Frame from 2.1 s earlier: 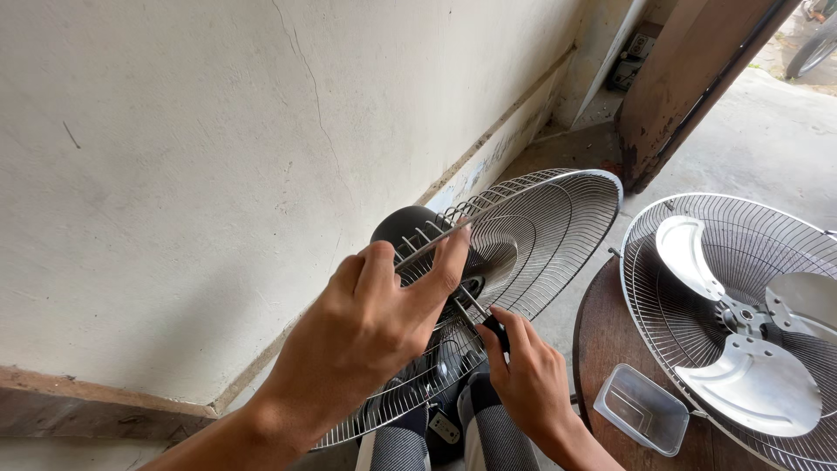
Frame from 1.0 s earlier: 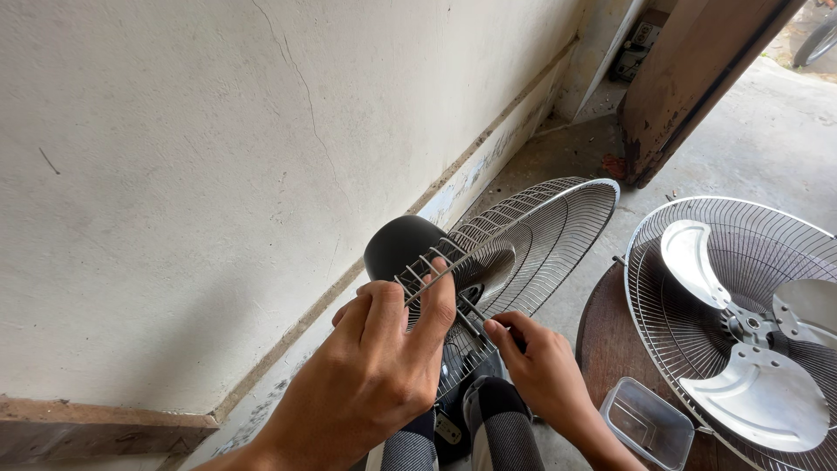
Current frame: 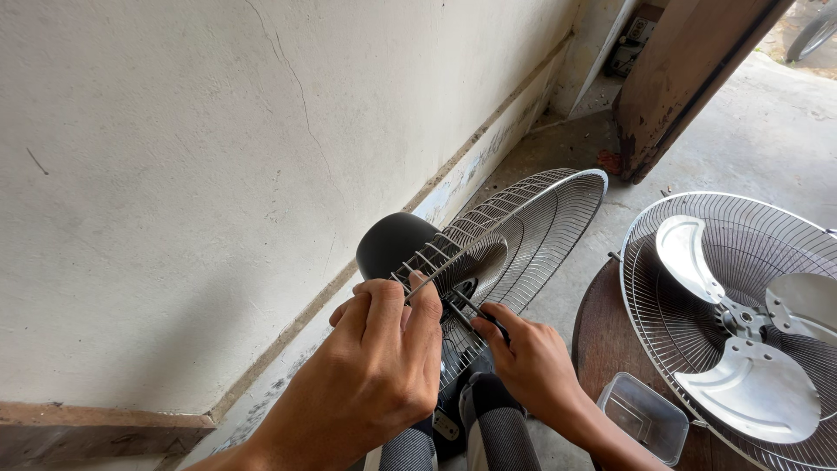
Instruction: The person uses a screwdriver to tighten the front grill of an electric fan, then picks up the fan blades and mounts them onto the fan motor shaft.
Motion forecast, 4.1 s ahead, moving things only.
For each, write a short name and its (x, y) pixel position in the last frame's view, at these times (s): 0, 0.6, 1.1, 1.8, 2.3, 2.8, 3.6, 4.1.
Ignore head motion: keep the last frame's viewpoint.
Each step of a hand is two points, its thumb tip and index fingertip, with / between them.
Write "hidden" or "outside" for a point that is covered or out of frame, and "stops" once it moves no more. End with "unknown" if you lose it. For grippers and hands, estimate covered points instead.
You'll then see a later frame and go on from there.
left hand: (409, 316)/(411, 297) (405, 314)/(393, 308) (407, 316)/(407, 298) (382, 322)/(383, 315) (400, 318)/(403, 294) (406, 323)/(392, 307) (392, 326)/(384, 317) (403, 328)/(389, 325)
right hand: (480, 324)/(481, 307) (478, 317)/(482, 313) (477, 316)/(479, 316) (482, 340)/(491, 325) (484, 337)/(492, 320) (492, 317)/(488, 328) (482, 341)/(492, 332) (478, 334)/(490, 320)

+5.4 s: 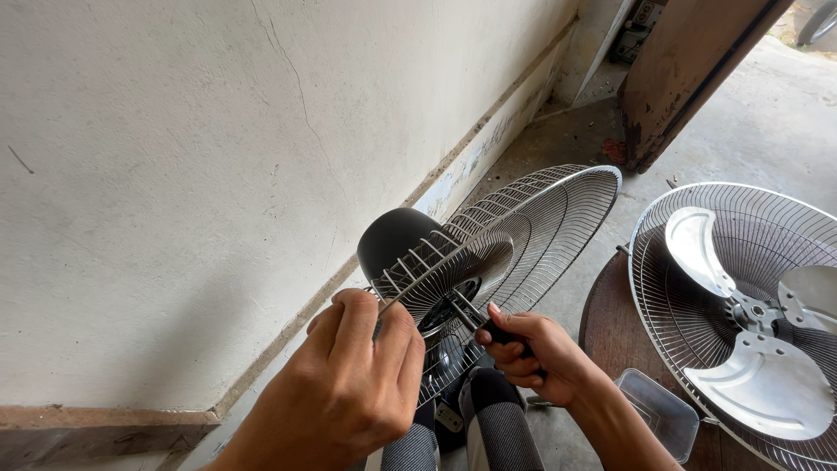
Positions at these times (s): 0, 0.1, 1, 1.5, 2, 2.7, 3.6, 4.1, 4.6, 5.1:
black fan head with wire rear grill: (455, 277) (457, 278) (454, 280) (454, 277) (454, 289) (438, 312) (435, 291) (434, 287) (437, 294) (439, 309)
black-handled screwdriver: (493, 327) (494, 328) (488, 326) (488, 322) (489, 331) (507, 346) (507, 313) (506, 316) (509, 330) (511, 375)
left hand: (392, 336)/(382, 326) (389, 335)/(381, 327) (399, 347)/(397, 346) (406, 348)/(388, 347) (356, 335)/(363, 323) (384, 354)/(383, 323) (408, 346)/(366, 317) (409, 345)/(363, 316) (407, 347)/(363, 322) (440, 389)/(416, 363)
right hand: (495, 300)/(487, 339) (494, 305)/(479, 341) (478, 332)/(480, 316) (482, 326)/(479, 320) (489, 328)/(476, 334) (482, 363)/(506, 331) (482, 319)/(509, 305) (485, 315)/(507, 306) (486, 329)/(508, 320) (505, 377)/(506, 359)

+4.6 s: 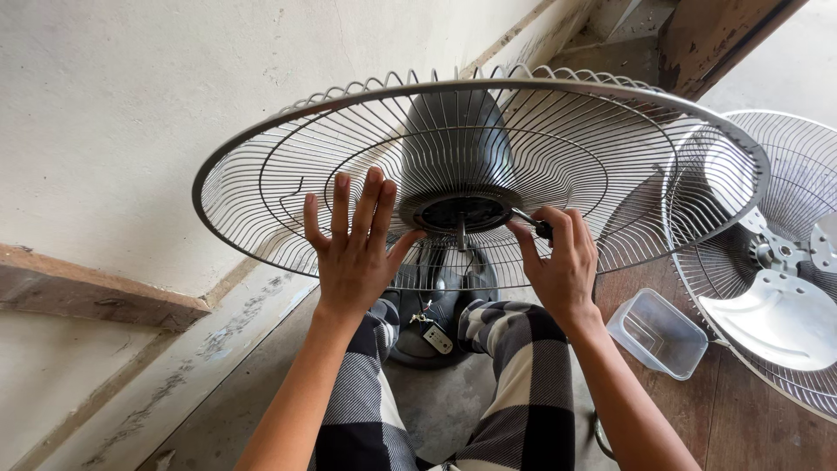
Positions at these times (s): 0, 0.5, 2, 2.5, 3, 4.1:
black fan head with wire rear grill: (462, 186) (467, 208) stops
black-handled screwdriver: (538, 226) (536, 268) (734, 393) (697, 378) (692, 377) (759, 418)
clear plastic container: (658, 334) (658, 334) (692, 340) (680, 354) (677, 358) (663, 335)
small metal screw: hidden hidden (696, 355) hidden hidden (717, 383)
left hand: (425, 236)/(389, 188) (460, 274)/(444, 236) (643, 353)/(673, 336) (649, 365)/(673, 351) (658, 367)/(676, 356) (708, 387)/(706, 337)
right hand: (512, 226)/(537, 216) (528, 271)/(533, 252) (717, 389)/(723, 371) (695, 383)/(691, 350) (691, 385)/(684, 356) (720, 398)/(720, 376)

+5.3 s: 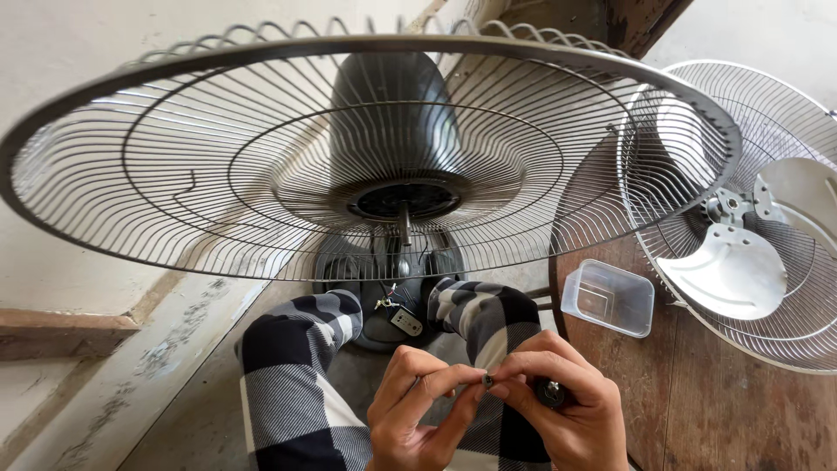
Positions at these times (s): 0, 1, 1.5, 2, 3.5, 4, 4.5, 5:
black fan head with wire rear grill: (396, 170) (396, 170) (398, 167) (402, 162) (417, 167) (423, 159) (432, 167) (434, 185)
black-handled screwdriver: (548, 390) (465, 348) (412, 278) (401, 277) (426, 249) (424, 240) (429, 241) (429, 247)
small metal screw: (488, 381) (410, 347) hidden hidden hidden hidden hidden hidden
left hand: (482, 382)/(475, 369) (404, 351)/(398, 339) (360, 225)/(286, 200) (356, 201)/(276, 172) (354, 231)/(350, 223) (353, 225)/(351, 224) (352, 225)/(353, 229) (357, 230)/(360, 233)
right hand: (494, 391)/(497, 372) (424, 352)/(426, 336) (379, 263)/(388, 249) (375, 253)/(384, 239) (398, 227)/(408, 220) (397, 217)/(402, 210) (402, 218)/(410, 212) (403, 220)/(414, 216)

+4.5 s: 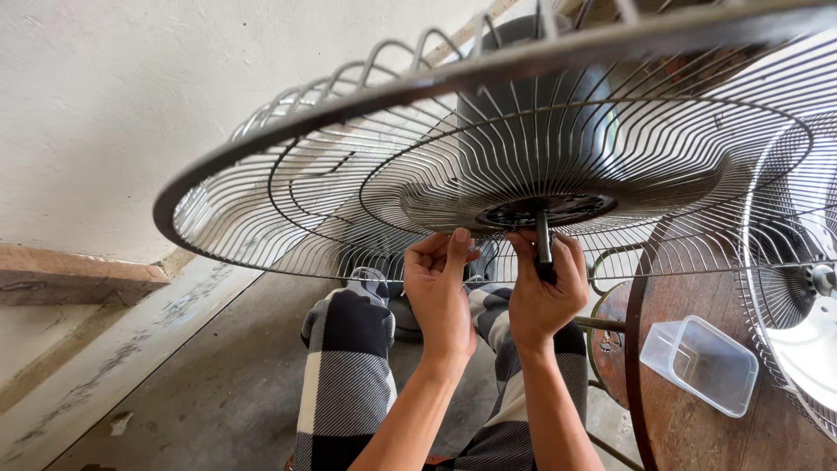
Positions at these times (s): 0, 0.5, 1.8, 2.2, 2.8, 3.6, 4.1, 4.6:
black fan head with wire rear grill: (541, 177) (537, 194) (538, 189) (545, 183) (534, 193) (539, 212) (535, 220) (537, 213)
black-handled screwdriver: (545, 268) (543, 274) (540, 270) (541, 266) (538, 276) (569, 251) (569, 259) (565, 262)
left hand: (461, 236)/(449, 235) (462, 240)/(455, 240) (472, 242)/(426, 225) (483, 245)/(437, 225) (469, 236)/(430, 225) unknown
right hand: (514, 235)/(528, 231) (514, 237)/(529, 235) (513, 239)/(524, 232) (516, 239)/(522, 235) (514, 241)/(525, 231) (524, 240)/(548, 250) stops

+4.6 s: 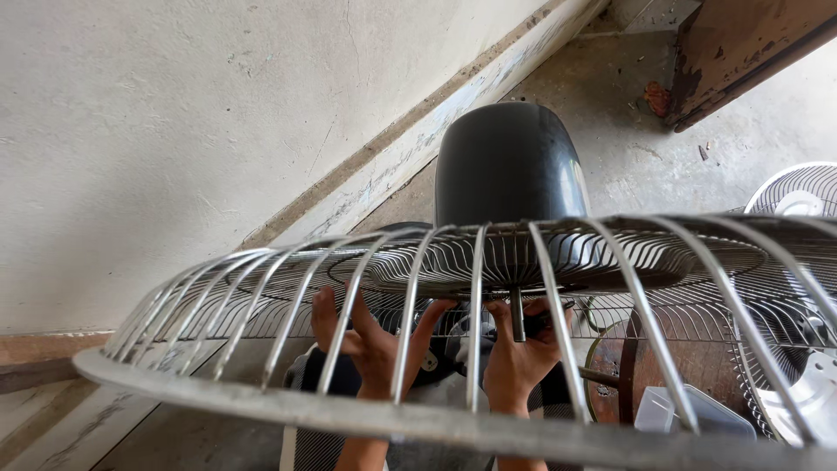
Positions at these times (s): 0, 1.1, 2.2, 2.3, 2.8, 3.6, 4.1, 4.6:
black-handled screwdriver: (541, 319) (554, 301) (556, 301) (552, 305) (535, 303) (533, 321) (510, 342) (497, 334)
right hand: (494, 302)/(526, 307) (501, 296)/(523, 292) (505, 295)/(528, 297) (507, 298)/(529, 294) (497, 308)/(502, 294) (497, 299)/(516, 299) (488, 309)/(499, 305) (488, 303)/(495, 303)

